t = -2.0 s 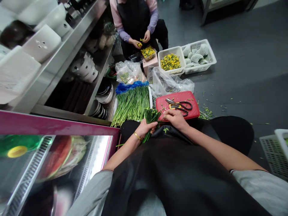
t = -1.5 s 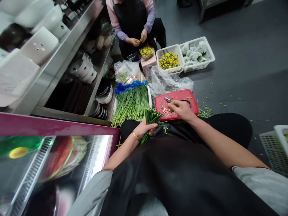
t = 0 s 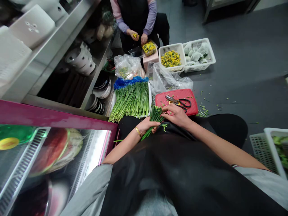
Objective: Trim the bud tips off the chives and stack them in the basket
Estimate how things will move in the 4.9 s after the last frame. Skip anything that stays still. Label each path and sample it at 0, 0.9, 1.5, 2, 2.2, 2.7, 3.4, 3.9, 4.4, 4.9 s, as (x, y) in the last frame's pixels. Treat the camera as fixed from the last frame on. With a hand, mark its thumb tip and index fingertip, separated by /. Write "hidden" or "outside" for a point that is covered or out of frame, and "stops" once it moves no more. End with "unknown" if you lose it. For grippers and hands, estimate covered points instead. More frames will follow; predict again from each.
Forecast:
left hand: (162, 123)/(160, 123) (161, 121)/(155, 124) (162, 121)/(155, 125) (161, 122)/(155, 125) (163, 122)/(156, 125) (160, 121)/(154, 125) (162, 122)/(156, 125) stops
right hand: (162, 115)/(162, 113) (164, 116)/(165, 119) (168, 116)/(169, 116) (172, 107)/(170, 111) (161, 118)/(161, 118) (167, 106)/(169, 111) (162, 118)/(163, 116) (166, 116)/(167, 117) (173, 102)/(172, 109) (163, 120)/(166, 122)

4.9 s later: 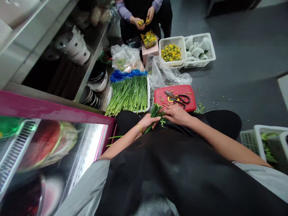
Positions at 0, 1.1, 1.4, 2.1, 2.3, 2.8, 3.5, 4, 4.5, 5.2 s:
bunch of green chives: (154, 115) (155, 115) (155, 114) (156, 116) (156, 116) (157, 116) (156, 117) (156, 117) (158, 118) (159, 120)
left hand: (164, 117)/(156, 121) (164, 118)/(156, 121) (164, 117)/(156, 120) (164, 116)/(157, 121) (164, 116)/(157, 121) (166, 118)/(158, 122) (166, 117)/(158, 122) (165, 117)/(158, 122) (166, 121)/(159, 124) (165, 128)/(159, 124)
right hand: (163, 115)/(165, 117) (164, 115)/(164, 117) (168, 100)/(168, 105) (163, 110)/(161, 103) (163, 109)/(163, 107) (165, 109)/(165, 110) (162, 112)/(165, 110) (168, 105)/(166, 110) (162, 111)/(162, 112) (163, 110)/(161, 109)

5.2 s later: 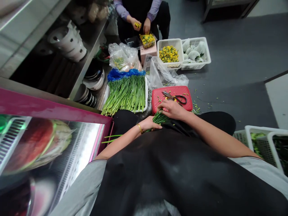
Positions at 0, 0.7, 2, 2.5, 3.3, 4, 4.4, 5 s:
right hand: (161, 111)/(159, 109) (168, 101)/(167, 106) (164, 116)/(167, 117) (162, 109)/(163, 113) (166, 115)/(167, 117) (166, 113)/(165, 111) (168, 115)/(167, 117) (166, 111)/(169, 112)

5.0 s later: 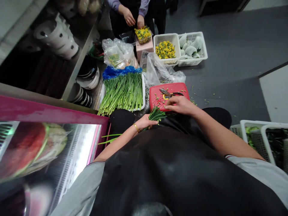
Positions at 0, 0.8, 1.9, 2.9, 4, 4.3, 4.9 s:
bunch of green chives: (155, 116) (156, 118) (155, 118) (130, 109) (138, 86) (142, 84) (142, 77)
left hand: (161, 124)/(154, 122) (162, 127)/(155, 124) (161, 127)/(160, 124) (150, 102)/(149, 99) (127, 31)/(124, 40) (139, 28)/(137, 37) (145, 75)/(148, 70)
right hand: (164, 109)/(168, 110) (161, 112)/(162, 110) (164, 109)/(164, 109) (165, 91)/(175, 96) (151, 94)/(137, 97) (144, 101)/(138, 97) (145, 93)/(140, 98)

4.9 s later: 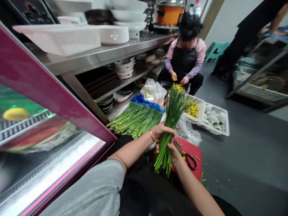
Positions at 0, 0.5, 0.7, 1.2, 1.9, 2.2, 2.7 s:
bunch of green chives: (169, 129) (137, 106) (132, 113) (132, 118) hidden hidden hidden
left hand: (174, 131)/(177, 127) (141, 108)/(141, 105) (138, 116)/(138, 114) (138, 119)/(137, 116) stops
right hand: (164, 144)/(156, 143) (172, 155)/(171, 157) (162, 138)/(161, 140) (145, 125)/(146, 125) (137, 127)/(138, 128) stops

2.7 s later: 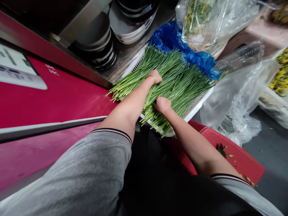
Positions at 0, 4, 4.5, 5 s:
left hand: (159, 84)/(158, 77) (179, 92)/(175, 84) (185, 100)/(186, 94) (170, 127)/(171, 123)
right hand: (155, 103)/(157, 102) (183, 119)/(181, 117) (201, 173)/(194, 166) (195, 175)/(191, 171)

